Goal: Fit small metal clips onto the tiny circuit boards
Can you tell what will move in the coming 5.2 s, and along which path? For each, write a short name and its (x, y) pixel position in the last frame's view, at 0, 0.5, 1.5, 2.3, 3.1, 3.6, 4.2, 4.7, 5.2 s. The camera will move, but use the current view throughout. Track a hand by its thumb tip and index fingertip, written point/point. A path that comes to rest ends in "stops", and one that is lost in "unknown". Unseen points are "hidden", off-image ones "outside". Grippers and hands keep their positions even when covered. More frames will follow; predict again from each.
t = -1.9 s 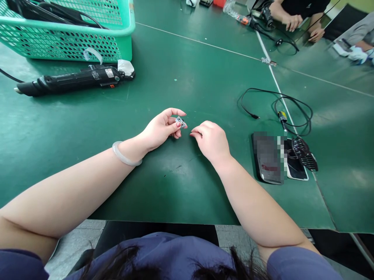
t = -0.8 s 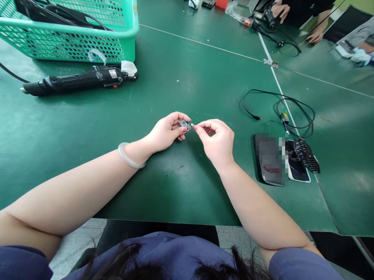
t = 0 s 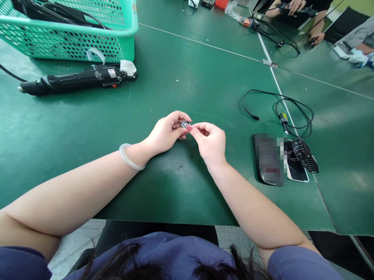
small metal clip: hidden (204, 153) (193, 137) (193, 134) (189, 130) (189, 128) hidden hidden hidden
left hand: (188, 130)/(190, 123) (182, 122)/(185, 116) (182, 123)/(185, 115) (185, 126)/(183, 116) (190, 136)/(190, 127) (190, 135)/(189, 125) (190, 134)/(190, 126) (187, 136)/(189, 128) (185, 132)/(184, 120)
right hand: (188, 126)/(189, 129) (193, 131)/(193, 132) (198, 137)/(197, 140) (199, 133)/(196, 136) (192, 129)/(189, 132) (194, 128)/(190, 130) (189, 132)/(190, 129) (189, 132)/(189, 130) (188, 129)/(184, 124)

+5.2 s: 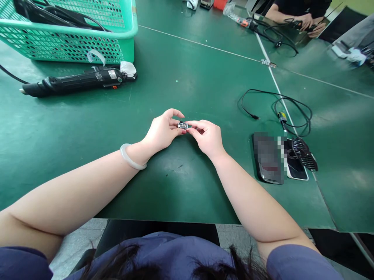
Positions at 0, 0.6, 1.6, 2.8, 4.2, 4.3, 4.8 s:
tiny circuit board: (183, 125) (182, 123) (162, 123) (75, 152) (176, 123) (176, 122) (173, 119)
left hand: (185, 131)/(183, 119) (184, 128)/(183, 117) (165, 127)/(170, 120) unknown
right hand: (187, 128)/(184, 124) (187, 127)/(183, 121) (181, 130)/(184, 124) (190, 126)/(187, 123) (195, 132)/(188, 130) (197, 131)/(188, 127) (176, 139)/(174, 140)

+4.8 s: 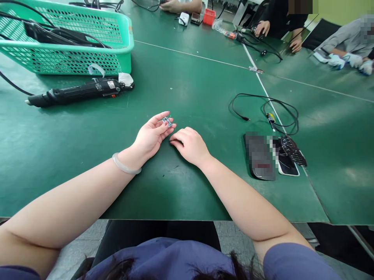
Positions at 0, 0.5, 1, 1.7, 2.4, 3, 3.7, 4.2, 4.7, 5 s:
tiny circuit board: (168, 122) (179, 130) (178, 129) (179, 129) (178, 130) (171, 124) (177, 133) (179, 136) (178, 133) (172, 126)
small metal clip: (171, 142) (183, 130) (182, 130) (183, 129) (181, 131) hidden hidden hidden hidden hidden
left hand: (168, 123)/(169, 113) (182, 131)/(184, 122) (182, 131)/(183, 120) (182, 135)/(184, 119) (183, 135)/(184, 122) (177, 129)/(176, 119) (178, 131)/(184, 127) (179, 134)/(188, 132) (177, 132)/(183, 127) (171, 125)/(172, 121)
right hand: (171, 141)/(170, 143) (184, 128)/(182, 130) (183, 129)/(183, 134) (184, 129)/(182, 131) (182, 131)/(181, 135) (191, 137)/(188, 138) (187, 131)/(183, 138) (183, 133)/(180, 139) (191, 129)/(186, 132) (184, 140)/(183, 138)

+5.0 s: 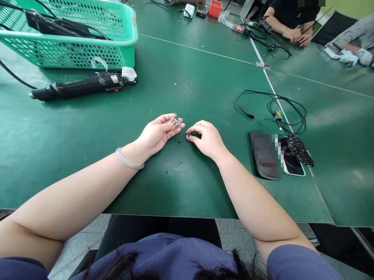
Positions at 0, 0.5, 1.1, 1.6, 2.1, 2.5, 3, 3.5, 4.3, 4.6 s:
tiny circuit board: (176, 122) (183, 131) (183, 129) (176, 120) (181, 126) (183, 127) (175, 124) (175, 124) (179, 124) (178, 127)
small metal clip: hidden (190, 136) (190, 136) (190, 136) (190, 136) (190, 136) (189, 134) (191, 134) (193, 135) (193, 128)
left hand: (175, 121)/(176, 117) (187, 135)/(187, 128) (183, 129)/(185, 123) (177, 122)/(176, 115) (185, 131)/(180, 124) (187, 131)/(183, 125) (179, 126)/(177, 119) (175, 125)/(177, 119) (180, 127)/(184, 119) (184, 132)/(184, 122)
right hand: (188, 137)/(186, 135) (192, 126)/(187, 131) (195, 125)/(184, 125) (181, 139)/(181, 142) (186, 129)/(188, 133) (186, 127)/(193, 132) (190, 135)/(191, 134) (192, 133)/(187, 133) (199, 134)/(196, 137) (199, 128)/(196, 131)

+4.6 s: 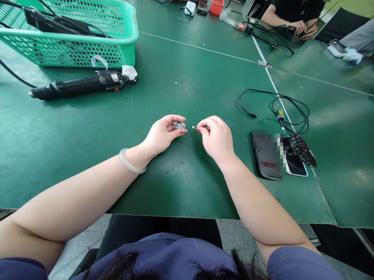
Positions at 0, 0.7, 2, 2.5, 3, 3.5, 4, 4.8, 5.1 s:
small metal clip: (194, 128) (186, 129) hidden hidden hidden hidden hidden hidden hidden
left hand: (185, 131)/(185, 121) (189, 134)/(188, 126) (189, 134)/(188, 124) (189, 136)/(188, 126) (189, 137)/(189, 127) (189, 138)/(190, 129) (190, 133)/(187, 123) (190, 133)/(186, 121) (187, 130)/(183, 120)
right hand: (201, 127)/(197, 131) (191, 130)/(187, 132) (187, 130)/(186, 130) (188, 132)/(186, 131) (185, 133)/(187, 132) (185, 133)/(187, 133) (185, 131)/(185, 125) (186, 133)/(183, 125) (185, 130)/(181, 124)

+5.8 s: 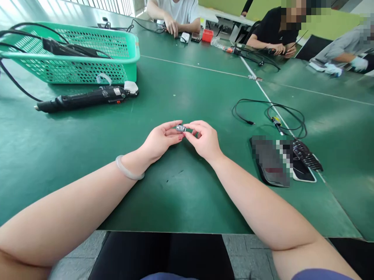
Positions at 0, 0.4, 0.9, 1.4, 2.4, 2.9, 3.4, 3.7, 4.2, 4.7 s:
tiny circuit board: (181, 128) (180, 130) (179, 132) (171, 132) (80, 149) (97, 135) (167, 125) (170, 129) (179, 136) (179, 136)
left hand: (185, 138)/(183, 123) (184, 139)/(182, 125) (181, 132)/(183, 127) (173, 131)/(177, 128) (80, 147)/(88, 146) (110, 136)/(111, 133) (170, 121)/(172, 119) (172, 126)/(175, 122) (185, 144)/(187, 129) (186, 142)/(187, 129)
right hand: (185, 133)/(181, 127) (185, 134)/(181, 127) (183, 136)/(180, 131) (181, 136)/(183, 130) (186, 132)/(186, 128) (188, 133)/(184, 129) (184, 139)/(181, 136) (187, 138)/(182, 141) (186, 136)/(182, 137) (187, 136)/(182, 138)

